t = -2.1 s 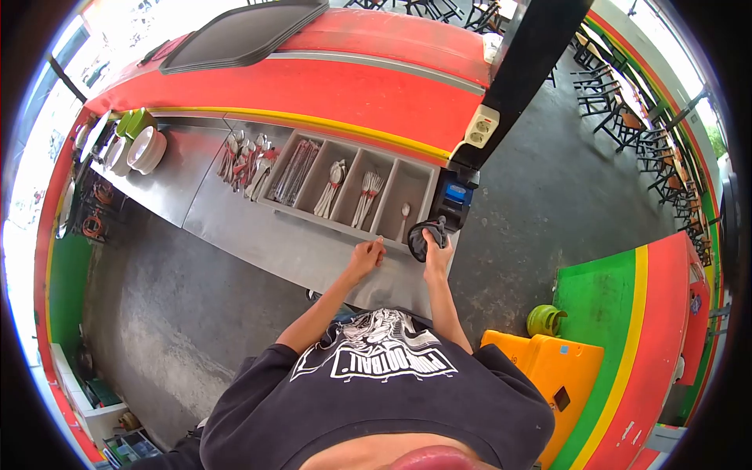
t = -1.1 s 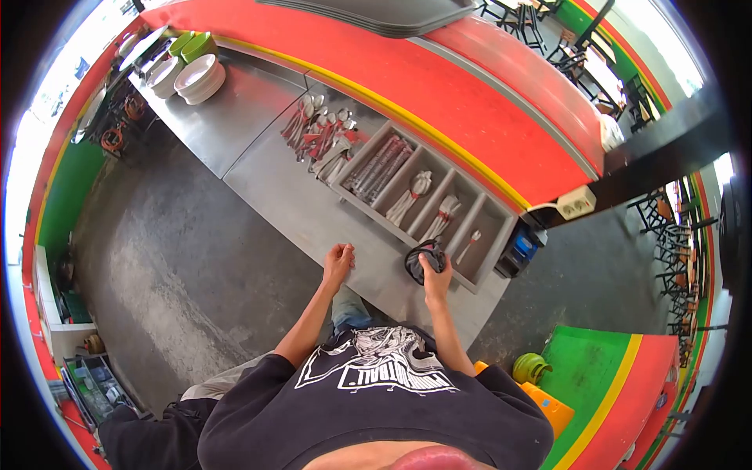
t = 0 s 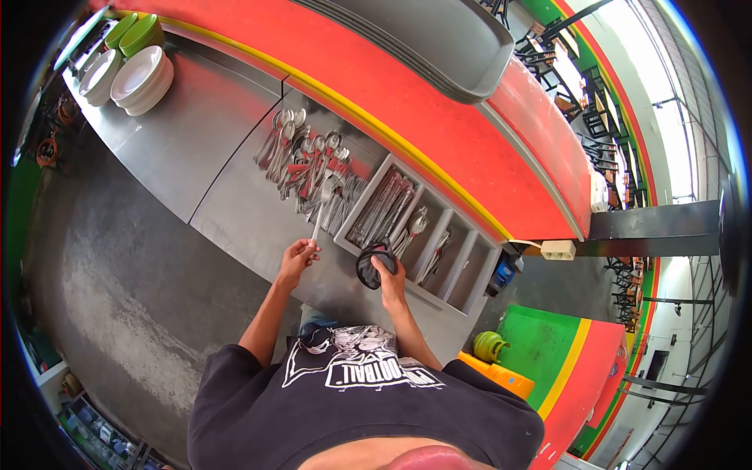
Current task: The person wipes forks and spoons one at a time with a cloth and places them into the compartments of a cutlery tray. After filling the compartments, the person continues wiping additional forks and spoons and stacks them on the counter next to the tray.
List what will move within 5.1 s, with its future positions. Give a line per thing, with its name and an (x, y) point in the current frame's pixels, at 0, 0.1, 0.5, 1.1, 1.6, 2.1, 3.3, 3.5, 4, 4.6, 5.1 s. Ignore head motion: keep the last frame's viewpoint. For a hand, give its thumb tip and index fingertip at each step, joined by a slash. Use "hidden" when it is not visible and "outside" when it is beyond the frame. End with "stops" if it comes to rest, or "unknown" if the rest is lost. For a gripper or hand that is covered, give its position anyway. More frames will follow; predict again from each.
black and pink cloth: (374, 264) (370, 261) (376, 263) (445, 287) (503, 301) (472, 331) (488, 335) (494, 339) (482, 335) (464, 324) (456, 325)
metal fork: (321, 213) (315, 209) (379, 231) (434, 282) (469, 302) (445, 303) (445, 329) (450, 336) (422, 307) (428, 274) (438, 259)
left hand: (313, 243)/(315, 244) (311, 241)/(313, 242) (366, 266)/(368, 263) (433, 321)/(423, 323) (471, 339)/(464, 344) (463, 337)/(466, 345) (448, 364)/(442, 377) (455, 371)/(446, 382) (433, 344)/(428, 353) (442, 309)/(433, 315) (437, 312)/(430, 320)
right hand: (374, 258)/(378, 253) (371, 258)/(373, 251) (375, 256)/(375, 248) (451, 277)/(450, 273) (513, 296)/(509, 291) (474, 328)/(470, 319) (497, 329)/(493, 323) (505, 333)/(500, 326) (492, 328)/(487, 325) (474, 317)/(466, 314) (465, 318)/(457, 313)

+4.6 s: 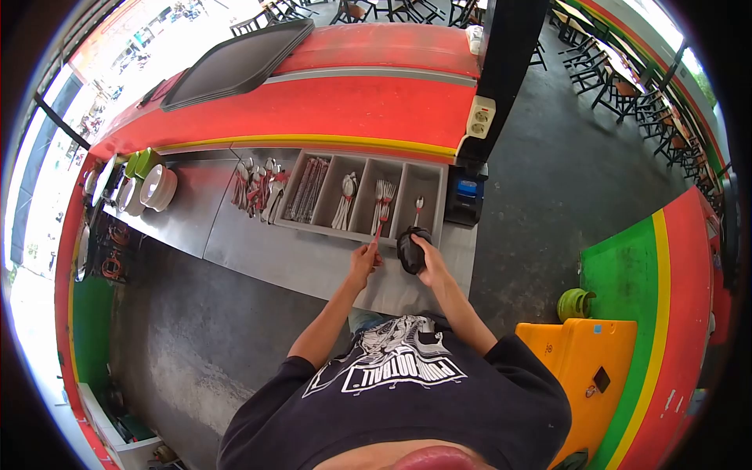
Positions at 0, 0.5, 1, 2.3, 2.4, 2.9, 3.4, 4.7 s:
black and pink cloth: (411, 249) (399, 253) (332, 252) (286, 240) (285, 239) (279, 237) (325, 238) (394, 246)
metal fork: (381, 226) (385, 207) (385, 207) hidden hidden hidden hidden hidden
metal fork: hidden hidden hidden hidden hidden (264, 200) (307, 235) (378, 248)
left hand: (376, 241)/(377, 254) (373, 247)/(378, 262) (293, 252)/(303, 260) (265, 209)/(262, 209) (265, 211)/(262, 211) (265, 221)/(269, 224) (298, 245)/(300, 249) (371, 259)/(364, 283)
right hand: (415, 236)/(409, 237) (401, 240)/(398, 241) (331, 239)/(333, 239) (285, 229)/(293, 229) (285, 228)/(292, 229) (281, 231)/(285, 231) (329, 224)/(326, 224) (392, 232)/(389, 230)

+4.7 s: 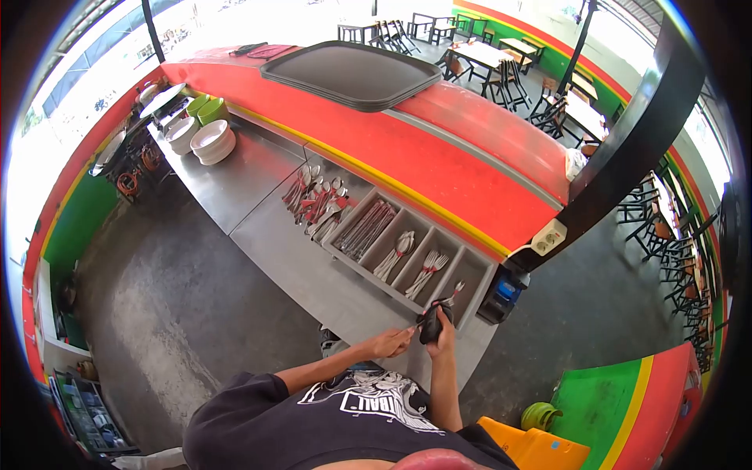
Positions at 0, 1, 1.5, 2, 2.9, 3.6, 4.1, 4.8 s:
black and pink cloth: (434, 322) (454, 322) (416, 331) (424, 329) (440, 323) (446, 324) (459, 320) (434, 327)
metal fork: (424, 321) (411, 308) (426, 311) (405, 337) (423, 304) (429, 330) (427, 326) (435, 322)
left hand: (413, 327)/(397, 345) (393, 320)/(392, 339) (403, 338)/(401, 338) (399, 347)/(392, 353) (398, 319)/(399, 333) (416, 340)/(409, 348) (408, 338)/(403, 350) (418, 339)/(411, 348)
right hand: (438, 310)/(435, 306) (464, 310)/(463, 307) (416, 321)/(415, 317) (436, 313)/(428, 314) (454, 311)/(444, 309) (452, 311)/(452, 309) (471, 308)/(472, 309) (439, 314)/(436, 313)

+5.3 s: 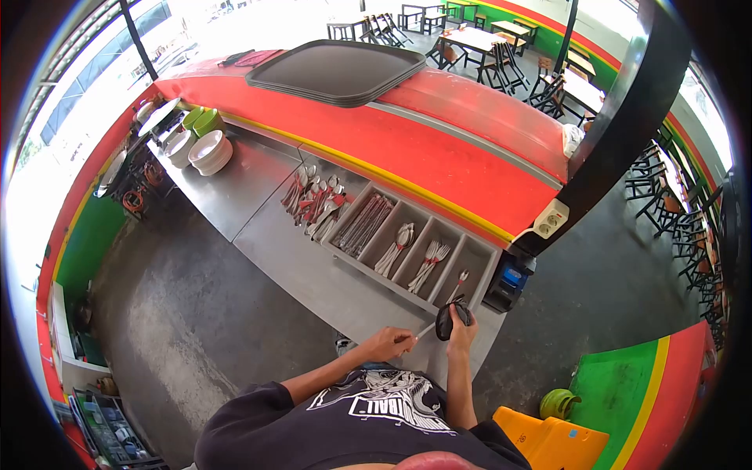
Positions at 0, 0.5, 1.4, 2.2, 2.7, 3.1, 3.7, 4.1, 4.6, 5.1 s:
black and pink cloth: (451, 320) (456, 315) (455, 321) (407, 292) (345, 263) (348, 269) (317, 252) (339, 258) (356, 268) (355, 256)
metal fork: (428, 329) (430, 325) (434, 279) (422, 257) hidden hidden hidden hidden hidden hidden
metal fork: hidden hidden hidden hidden hidden (318, 212) (329, 246) (330, 250) (337, 257) (330, 238)
left hand: (416, 340)/(408, 350) (414, 337)/(406, 349) (426, 295)/(418, 310) (379, 278)/(377, 296) (314, 224)/(312, 214) (316, 223)/(312, 222) (319, 249)/(325, 246) (315, 258)/(317, 262) (320, 259)/(317, 267) (316, 247)/(307, 266)
right hand: (453, 306)/(457, 304) (457, 301)/(464, 302) (458, 311)/(463, 312) (410, 281)/(419, 283) (345, 252)/(355, 255) (353, 257)/(361, 261) (323, 241)/(327, 240) (350, 244)/(348, 247) (368, 252)/(364, 254) (369, 245)/(365, 245)

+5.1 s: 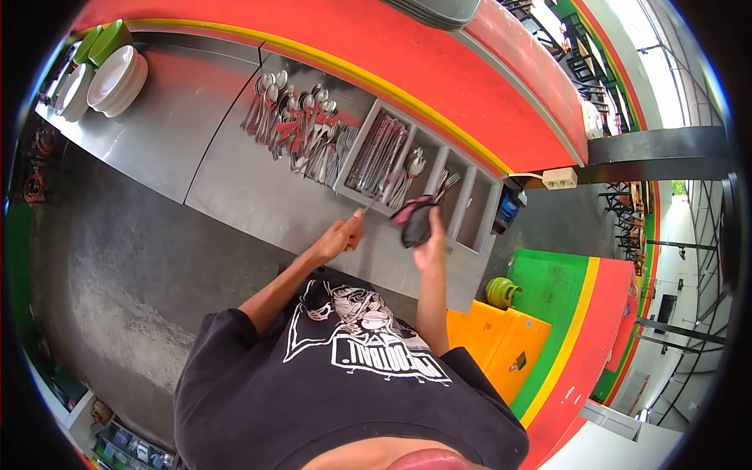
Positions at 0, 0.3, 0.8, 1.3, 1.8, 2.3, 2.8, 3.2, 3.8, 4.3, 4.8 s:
black and pink cloth: (415, 220) (393, 234) (431, 241) (465, 260) (493, 270) (481, 298) (511, 286) (501, 295) (496, 289) (500, 280) (489, 284)
metal fork: (377, 197) (401, 222) (409, 252) (445, 277) (454, 272) (487, 288) (491, 313) (519, 276) (502, 284) (489, 296) (477, 295)
left hand: (360, 211)/(351, 237) (376, 236)/(359, 254) (393, 254)/(375, 274) (431, 287)/(410, 303) (444, 296)/(438, 314) (473, 310)/(457, 326) (482, 323)/(463, 337) (498, 299)/(480, 314) (493, 298)/(486, 297) (482, 306)/(472, 309) (465, 300)/(455, 314)
right hand: (435, 209)/(423, 204) (400, 216)/(394, 217) (437, 229)/(438, 229) (471, 250)/(470, 247) (511, 263)/(502, 256) (486, 289)/(480, 289) (522, 277)/(517, 275) (514, 289)/(501, 278) (503, 278)/(494, 275) (513, 268)/(502, 264) (502, 270)/(493, 269)

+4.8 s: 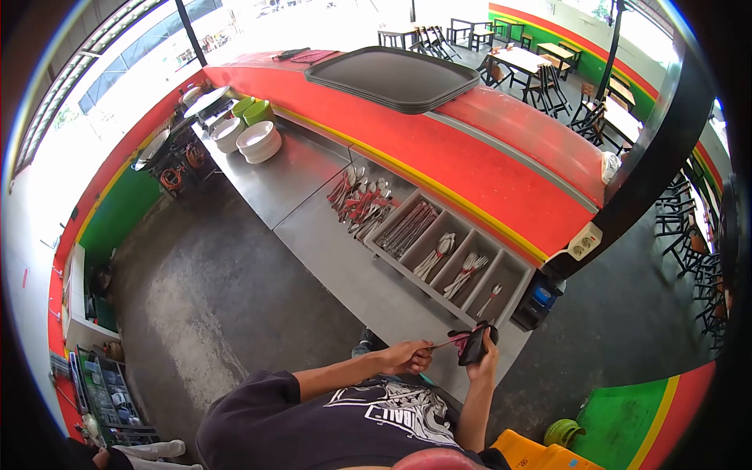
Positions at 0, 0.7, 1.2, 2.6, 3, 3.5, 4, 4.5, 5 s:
black and pink cloth: (474, 343) (496, 342) (478, 347) (470, 340) (467, 349) (470, 354) (466, 348) (418, 312) (368, 243)
metal fork: (448, 343) (464, 331) (483, 334) (470, 283) (467, 292) (468, 287) (468, 276) hidden hidden
left hand: (432, 344)/(416, 354) (436, 347)/(427, 364) (461, 356)/(452, 359) (459, 299)/(462, 310) (458, 299)/(456, 310) (456, 299)/(444, 312) (454, 298)/(442, 318) (402, 293)/(404, 304) (351, 230)/(349, 230)
right hand: (490, 328)/(481, 327) (521, 333)/(511, 326) (486, 331)/(481, 331) (474, 328)/(475, 323) (470, 337)/(473, 333) (475, 343)/(478, 338) (473, 336)/(474, 332) (425, 299)/(425, 298) (372, 233)/(375, 233)

